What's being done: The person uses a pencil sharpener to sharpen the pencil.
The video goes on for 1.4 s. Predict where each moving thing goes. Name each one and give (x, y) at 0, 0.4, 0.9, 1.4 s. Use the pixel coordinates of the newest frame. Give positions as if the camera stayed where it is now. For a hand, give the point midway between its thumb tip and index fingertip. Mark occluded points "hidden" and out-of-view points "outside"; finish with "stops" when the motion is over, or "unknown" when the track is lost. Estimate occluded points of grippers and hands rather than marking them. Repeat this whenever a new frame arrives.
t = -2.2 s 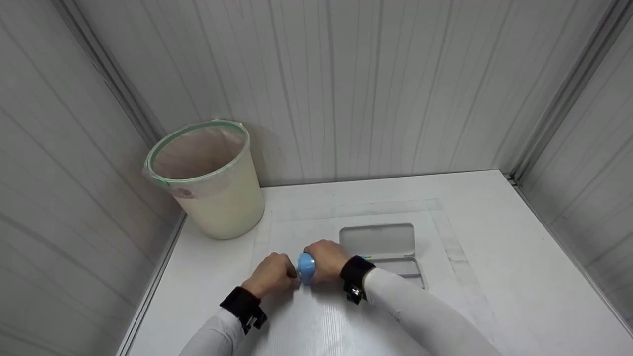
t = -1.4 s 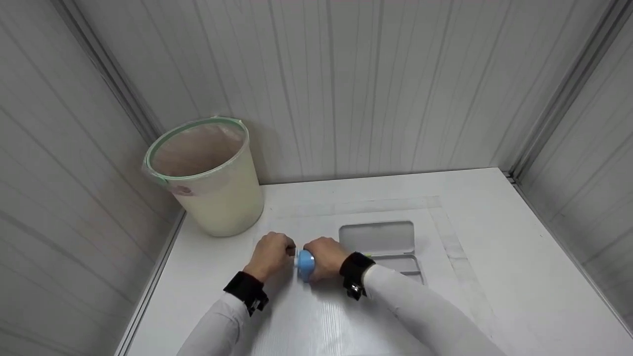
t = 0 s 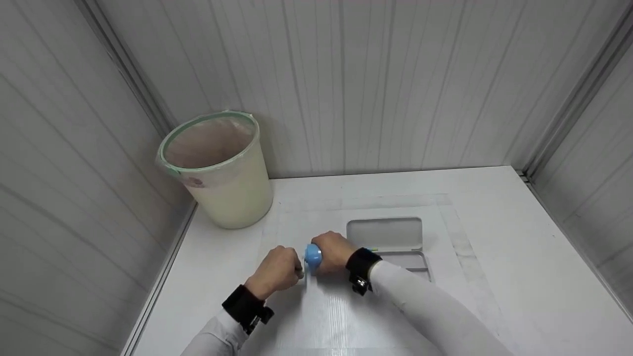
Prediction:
left hand: (292, 276) (299, 274) (298, 251) (295, 241)

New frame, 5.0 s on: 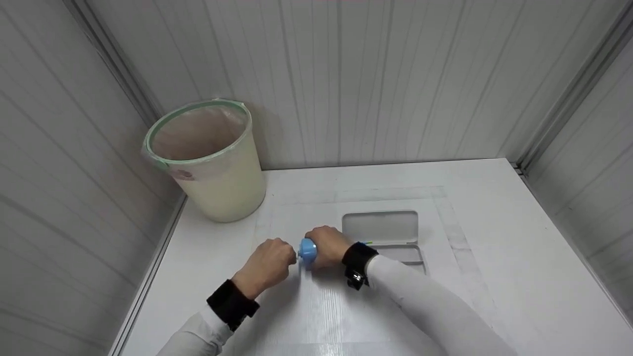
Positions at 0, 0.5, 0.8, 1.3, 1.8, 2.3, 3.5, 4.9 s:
left hand: (285, 261) (287, 270) (293, 266) (288, 246) (288, 236) (282, 252) (288, 257) (283, 259)

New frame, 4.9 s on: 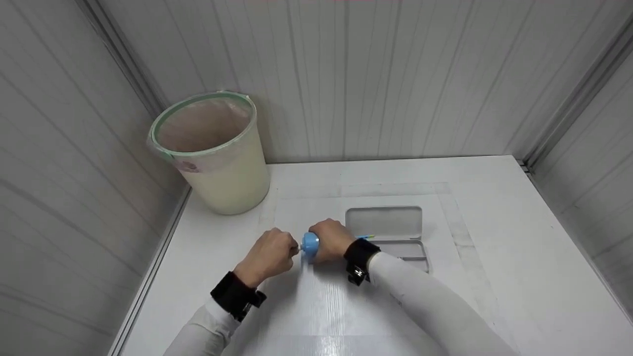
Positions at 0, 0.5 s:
left hand: (287, 253) (288, 267)

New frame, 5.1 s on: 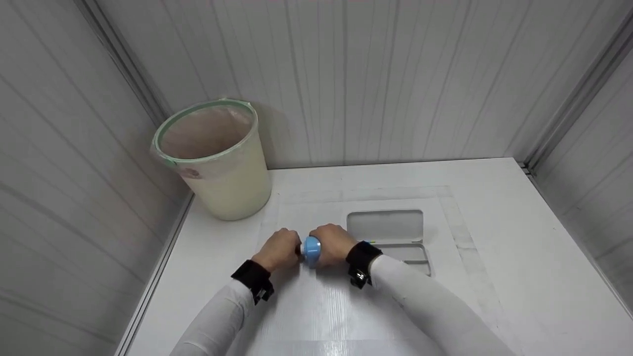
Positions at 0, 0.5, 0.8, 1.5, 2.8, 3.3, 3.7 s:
left hand: (291, 256) (291, 234) (293, 242) (296, 266) (288, 260) (294, 264) (293, 236)

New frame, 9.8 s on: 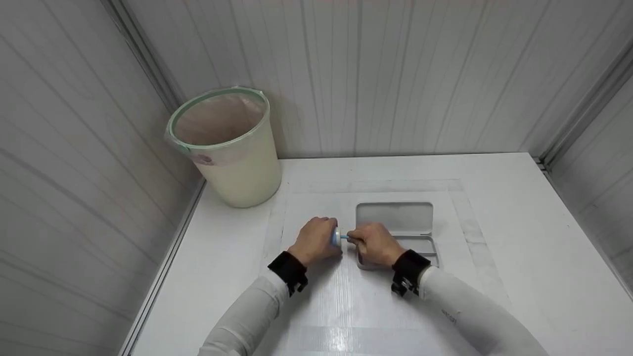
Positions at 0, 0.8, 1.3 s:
blue pencil: (361, 238) (373, 237) (377, 235)
right hand: (344, 238) (365, 237) (369, 235)

